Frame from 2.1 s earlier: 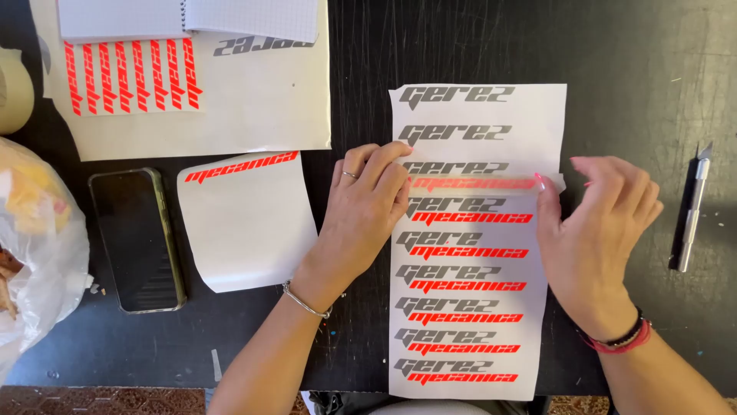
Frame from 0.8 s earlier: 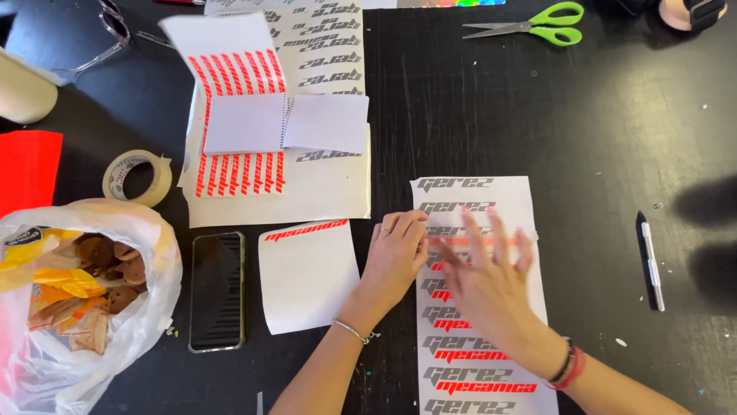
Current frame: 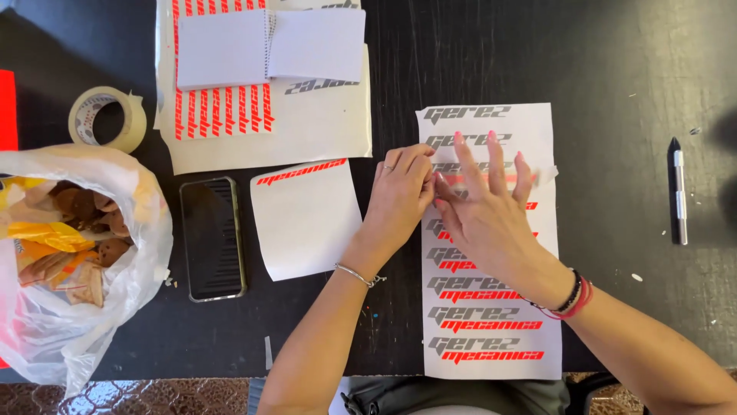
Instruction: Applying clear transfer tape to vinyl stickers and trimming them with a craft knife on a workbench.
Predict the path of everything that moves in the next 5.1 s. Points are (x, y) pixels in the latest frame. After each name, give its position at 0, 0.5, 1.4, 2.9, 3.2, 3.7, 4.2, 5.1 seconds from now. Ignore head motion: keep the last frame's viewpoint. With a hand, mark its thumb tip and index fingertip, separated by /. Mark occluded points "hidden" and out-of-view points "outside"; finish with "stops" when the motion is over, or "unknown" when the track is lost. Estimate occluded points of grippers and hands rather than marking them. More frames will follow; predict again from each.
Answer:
strip of clear transfer tape: (489, 178) (474, 178) (469, 176) (470, 178) (472, 179) (476, 181) stops
left hand: (427, 178)/(422, 184) (439, 166)/(430, 182) (454, 201)/(450, 177) (460, 211)/(452, 175) (453, 210)/(451, 175) (460, 221)/(453, 174) (456, 217)/(454, 171) (458, 219)/(452, 177)
right hand: (441, 200)/(435, 185) (453, 179)/(459, 177) (453, 180)/(470, 170) (476, 183)/(479, 173) (476, 180)/(480, 175) (481, 192)/(463, 179) (475, 195)/(458, 186) (497, 202)/(478, 193)

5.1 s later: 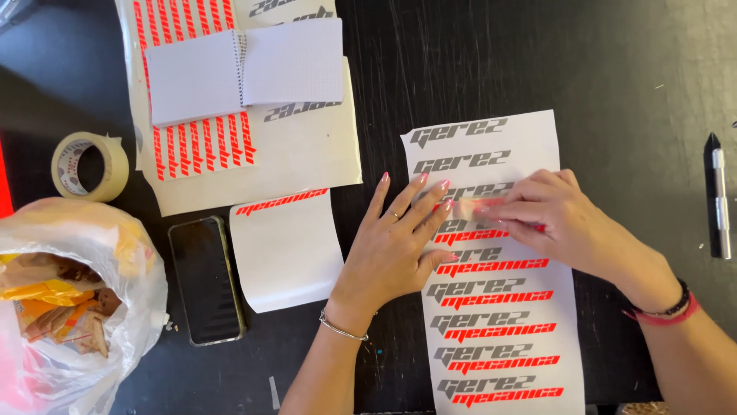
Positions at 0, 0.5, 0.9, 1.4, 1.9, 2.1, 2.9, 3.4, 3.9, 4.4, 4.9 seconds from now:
strip of clear transfer tape: (477, 206) (478, 206) (478, 207) (481, 209) (485, 208) stops
left hand: (457, 253)/(448, 205) (471, 273)/(458, 208) (465, 259)/(452, 208) (459, 254)/(452, 213) (462, 257)/(451, 213) (458, 245)/(446, 193) (469, 259)/(461, 203) (475, 267)/(469, 204) (475, 270)/(455, 207) (475, 269)/(459, 201) (477, 268)/(465, 205)
right hand: (502, 226)/(479, 216) (497, 225)/(474, 213) (494, 225)/(475, 211) (506, 222)/(496, 216) (512, 216)/(503, 214) (514, 215)/(504, 215) (529, 219)/(500, 206) (510, 216)/(470, 212) (520, 216)/(473, 212) stops

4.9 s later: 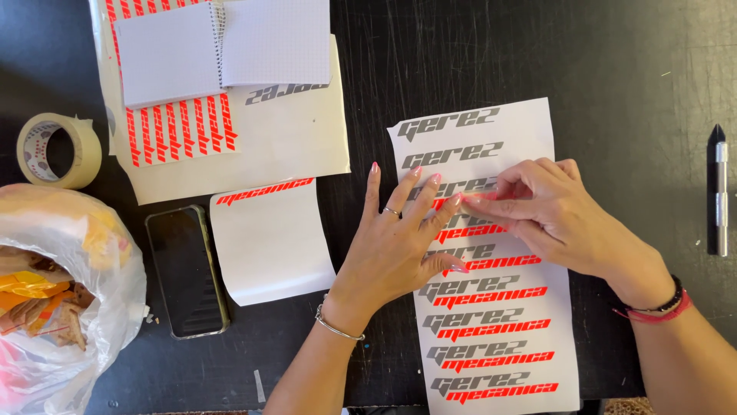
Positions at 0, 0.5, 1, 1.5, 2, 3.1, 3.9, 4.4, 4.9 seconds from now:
strip of clear transfer tape: (484, 197) (486, 197) (488, 196) (499, 199) (498, 200) (507, 196) stops
left hand: (470, 264)/(458, 197) (465, 259)/(445, 178) (470, 260)/(463, 197) (470, 257)/(463, 198) (470, 259)/(464, 195) (469, 259)/(462, 197) (480, 252)/(478, 191) (474, 251)/(475, 188) (483, 258)/(474, 190)
right hand: (511, 208)/(467, 207) (522, 205)/(476, 205) (531, 197)/(482, 203) (527, 198)/(491, 167) (527, 195)/(496, 198) (507, 196)/(517, 189) stops

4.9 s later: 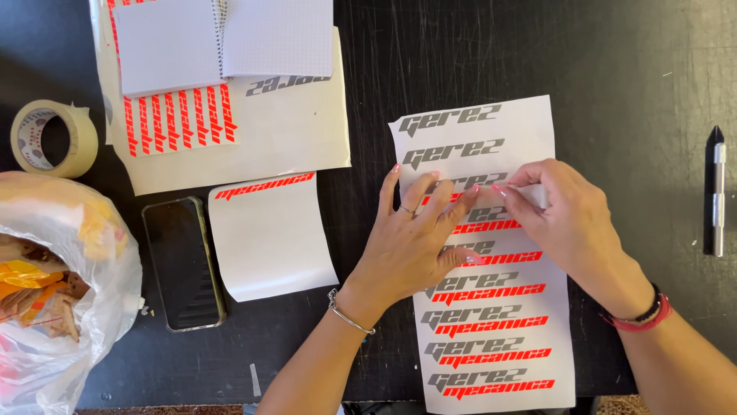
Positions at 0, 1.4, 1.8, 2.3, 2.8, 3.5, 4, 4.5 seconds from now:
long white sheet of Gerez Mecanica stickers: (486, 254) (487, 254) (486, 257) (477, 258) (467, 263) (463, 264) (467, 270) (467, 270)
left hand: (482, 254)/(475, 186) (500, 253)/(492, 187) (492, 252)/(490, 190) (491, 254)/(490, 194) (484, 259)/(476, 202) (486, 264)/(481, 201) (483, 264)/(478, 204) (488, 264)/(487, 201)
right hand: (508, 192)/(517, 186) (522, 203)/(496, 195) (541, 200)/(507, 191) (529, 206)/(500, 198) (543, 204)/(505, 204) (556, 207)/(513, 207) stops

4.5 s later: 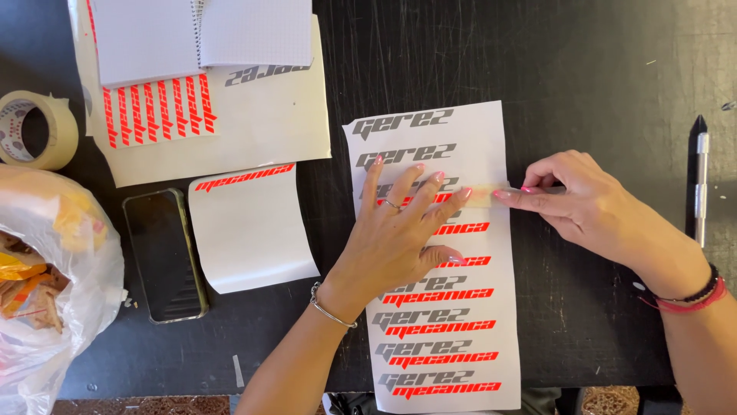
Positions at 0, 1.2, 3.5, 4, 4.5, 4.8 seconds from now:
strip of clear transfer tape: (497, 195) (509, 193) (640, 125) (579, 158) (346, 277) (318, 295)
right hand: (541, 195)/(499, 195) (562, 198)/(517, 198) (666, 117)/(669, 123) (629, 145)/(599, 148) (382, 283)/(347, 296) (343, 259)/(330, 266)

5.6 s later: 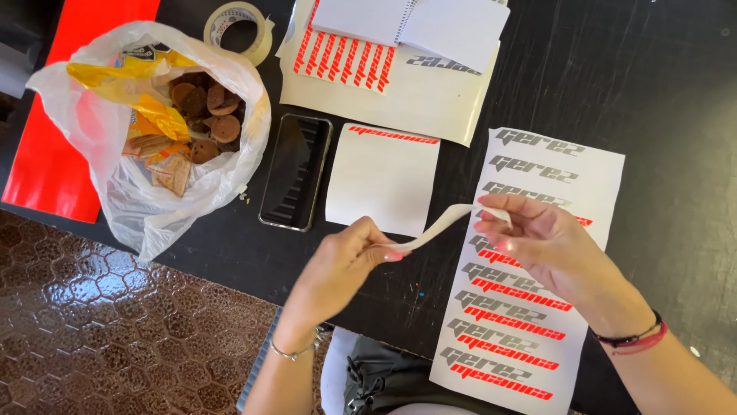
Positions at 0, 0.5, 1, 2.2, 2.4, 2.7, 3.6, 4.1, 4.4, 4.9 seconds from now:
strip of clear transfer tape: (447, 219) (399, 165) (400, 156) (408, 174) (397, 173) (407, 173) (414, 173) (404, 174) (412, 174) (414, 178)
small backing sheet with red mecanica sticker: (382, 180) (382, 180) (404, 219) (411, 223) (406, 222) (410, 222) (413, 222) (402, 227) (413, 222) (406, 217)
left hand: (389, 249)/(389, 255) (356, 159)/(350, 178) (355, 160)/(345, 173) (356, 172)/(366, 183) (357, 167)/(363, 179) (355, 170)/(361, 180) (410, 209)/(379, 164) (388, 212)/(366, 181) (404, 216)/(370, 178) (524, 273)/(536, 189)
right hand: (502, 240)/(485, 202) (440, 165)/(437, 166) (434, 149)/(448, 149) (440, 173)/(450, 154) (407, 165)/(394, 152) (453, 181)/(435, 169) (491, 205)/(460, 169) (406, 194)/(398, 178) (525, 199)/(491, 168) outside

